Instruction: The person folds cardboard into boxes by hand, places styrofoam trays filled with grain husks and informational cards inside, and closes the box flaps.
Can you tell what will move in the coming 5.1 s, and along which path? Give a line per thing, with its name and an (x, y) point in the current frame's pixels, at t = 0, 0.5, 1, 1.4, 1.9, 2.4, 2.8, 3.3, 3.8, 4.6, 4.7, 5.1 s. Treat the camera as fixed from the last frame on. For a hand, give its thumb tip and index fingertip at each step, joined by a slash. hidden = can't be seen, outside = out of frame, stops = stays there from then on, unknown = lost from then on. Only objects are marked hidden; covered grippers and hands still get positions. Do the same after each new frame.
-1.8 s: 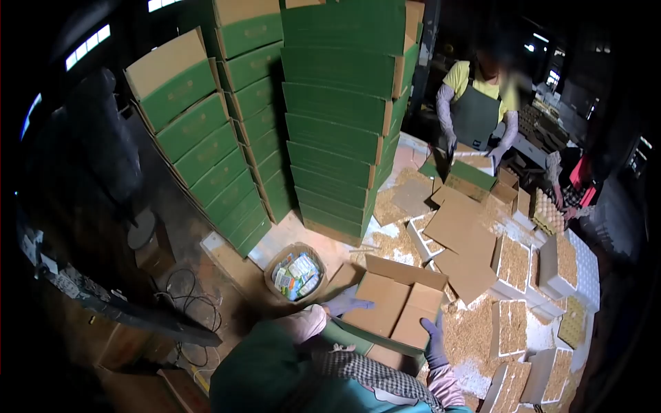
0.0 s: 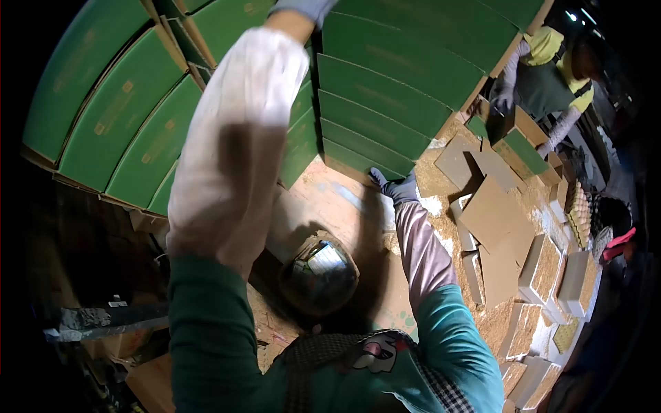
green and brown cardboard box: (401, 378) (401, 378) (401, 378) (412, 331) (459, 346) (465, 353) (448, 343) (448, 348) (438, 351) (442, 351) (421, 330) (421, 323)

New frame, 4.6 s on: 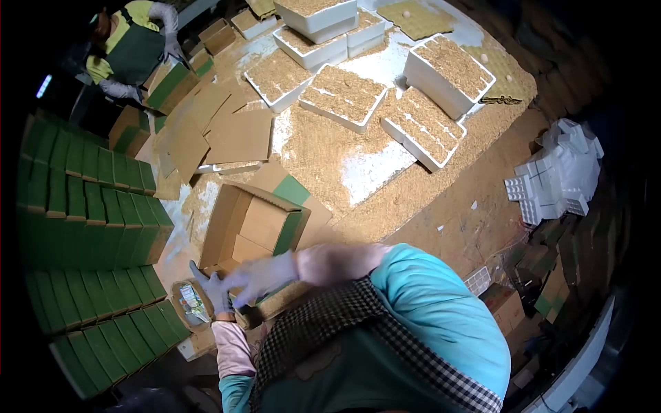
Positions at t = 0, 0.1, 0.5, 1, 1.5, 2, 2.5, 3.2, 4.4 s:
green and brown cardboard box: (253, 240) (254, 242) (252, 237) (240, 236) (231, 283) (260, 222) (249, 235) (249, 235) (222, 241)
styrofoam tray of husks: (423, 127) (423, 127) (423, 128) (294, 167) (236, 240) (263, 226) (267, 231) (267, 231) hidden
brown cardboard sheet: (240, 136) (240, 136) (240, 136) (240, 136) (240, 136) (240, 136) (234, 137) (190, 143) hidden
colorful informational cards: hidden hidden hidden hidden hidden hidden (177, 303) (233, 243) hidden
left hand: (213, 271)/(190, 259) (212, 274)/(187, 262) (204, 253)/(182, 238) (194, 237)/(186, 232) (193, 252)/(189, 241) (203, 300)/(199, 299) (184, 307)/(182, 306) (221, 250)/(220, 250) (220, 277)/(212, 269)
right hand: (248, 292)/(238, 271) (329, 177)/(334, 152) (444, 143)/(433, 145) (346, 163)/(340, 153) (222, 236)/(223, 207) (287, 221)/(277, 196) (266, 153)/(243, 140) (240, 182)/(231, 164) (235, 219)/(238, 202)

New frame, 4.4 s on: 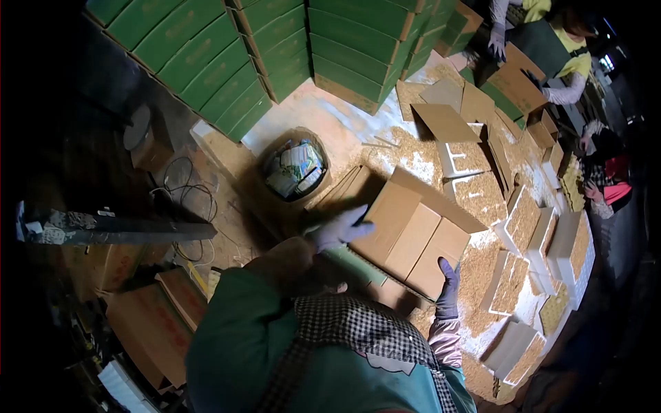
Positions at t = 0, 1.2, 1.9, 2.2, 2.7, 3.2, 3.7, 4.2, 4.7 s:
green and brown cardboard box: (411, 235) (328, 106) stops
green and brown cardboard box: hidden (421, 260) (414, 274) (438, 281) (471, 284) (449, 294) (450, 306) (452, 270) (408, 263)
flattened green and brown boxes: (356, 263) (411, 263) (397, 253) (391, 249) (382, 241) stops
left hand: (366, 234)/(366, 212) (383, 205)/(386, 197) (358, 280)/(362, 256) (371, 283)/(368, 255) (391, 287)/(392, 260) (441, 304)/(463, 277) (434, 298)/(447, 289) (394, 230)/(401, 221) (395, 244)/(400, 217)
right hand: (443, 259)/(448, 246) (468, 301)/(470, 294) (429, 322)/(460, 313) (457, 334)/(483, 324) (491, 343)/(515, 330) (490, 292)/(520, 288) (483, 348)/(501, 338) (485, 333)/(484, 313) (522, 370)/(515, 382)

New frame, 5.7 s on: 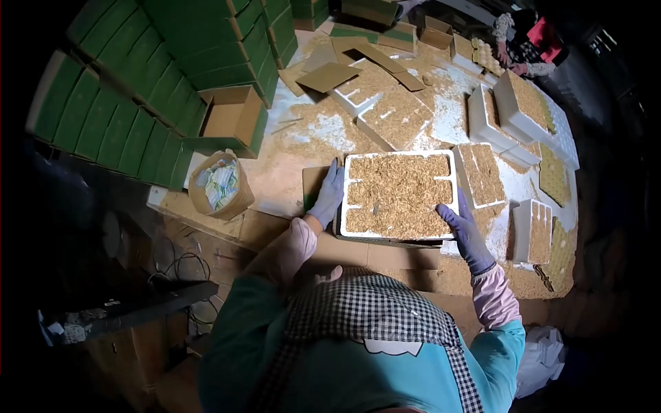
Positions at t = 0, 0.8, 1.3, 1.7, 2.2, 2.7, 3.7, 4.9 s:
styrofoam tray of husks: (399, 195) (383, 203) (384, 203) (384, 203) (384, 203) hidden hidden hidden
green and brown cardboard box: (393, 240) (387, 206) (388, 202) (388, 202) (388, 202) (388, 202) (349, 166) (224, 108)
brown cardboard sheet: (328, 77) (328, 77) (315, 68) (415, 106) (410, 119) (380, 204) hidden hidden
left hand: (338, 173)/(340, 159) (220, 180)/(217, 178) (217, 180)/(219, 179) (220, 176)/(208, 183) (342, 193)/(344, 174) (354, 231)/(356, 209) (293, 180)/(289, 164) (328, 256)/(326, 219)
right hand: (445, 207)/(459, 185) (388, 186)/(397, 177) (326, 77)/(325, 72) (451, 129)/(449, 122) (452, 194)/(452, 184) (413, 233)/(409, 228) (389, 172)/(382, 169) (409, 252)/(445, 229)

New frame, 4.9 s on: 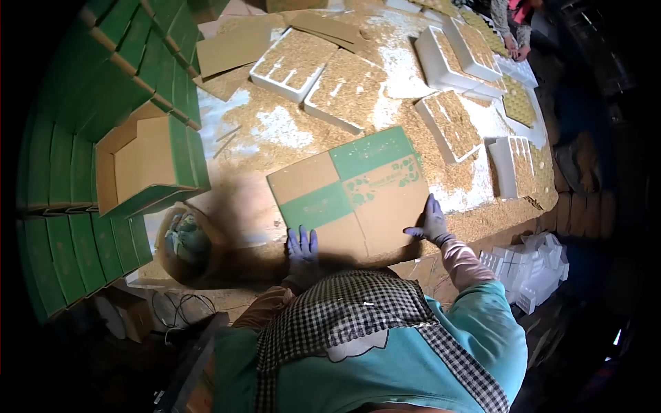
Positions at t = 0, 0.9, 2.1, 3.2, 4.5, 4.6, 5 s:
styrofoam tray of husks: (516, 166) (516, 166) (516, 166) (443, 168) (378, 202) (378, 202) (371, 186)
green and brown cardboard box: (351, 196) (391, 184) (364, 188) (349, 189) (385, 194) (381, 192) (381, 186)
left hand: (331, 267)/(313, 232) (396, 219)/(387, 176) (317, 205)/(306, 188) (335, 189)/(324, 168) (402, 347)/(410, 336) (394, 350)/(403, 341) (227, 120)/(217, 116)
right hand: (406, 228)/(434, 193) (427, 165)/(458, 128) (375, 263)/(371, 241) (486, 200)/(486, 176) (425, 176)/(436, 143) (422, 177)/(424, 160) (427, 178)/(426, 178)

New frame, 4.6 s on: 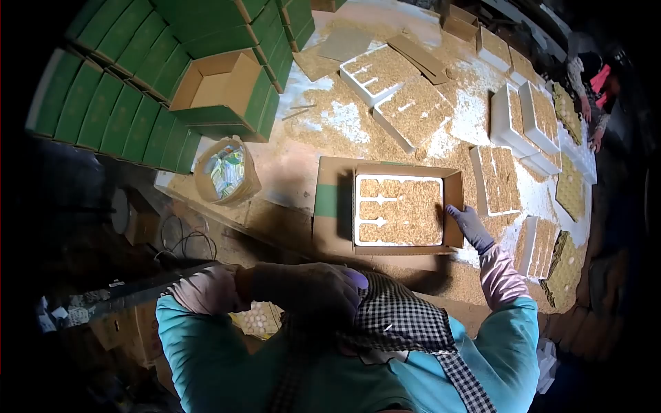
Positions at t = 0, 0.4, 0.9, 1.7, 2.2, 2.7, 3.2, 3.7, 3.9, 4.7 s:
styrofoam tray of husks: (399, 211) (398, 192) (398, 183) (340, 169) (340, 169) (340, 169) hidden hidden hidden hidden
green and brown cardboard box: (408, 210) (410, 204) (414, 216) (406, 199) (406, 199) (406, 199) (406, 199) (403, 195) (395, 186) (208, 81)
brown cardboard sheet: (314, 64) (314, 64) (314, 58) (412, 182) (404, 197) (397, 197) (406, 199) (406, 199) hidden hidden
colorful informational cards: hidden hidden hidden hidden hidden (304, 144) (409, 186) (391, 185) (333, 153) (179, 84)
left hand: (335, 323)/(350, 321) (305, 88)/(299, 83) (321, 75)/(316, 67) (368, 209)/(379, 199) (236, 167)/(231, 164) (290, 151)/(289, 148) (401, 194)/(404, 172) (382, 195)/(379, 172) (368, 191)/(368, 167) (189, 120)/(183, 115)
right hand: (447, 206)/(456, 195) (451, 209)/(451, 211) (450, 217)/(454, 215) (442, 223)/(428, 212) (446, 233)/(433, 223) (380, 194)/(383, 171) (438, 189)/(438, 190) (431, 209)/(444, 193) (427, 202)/(439, 187) (231, 76)/(263, 70)

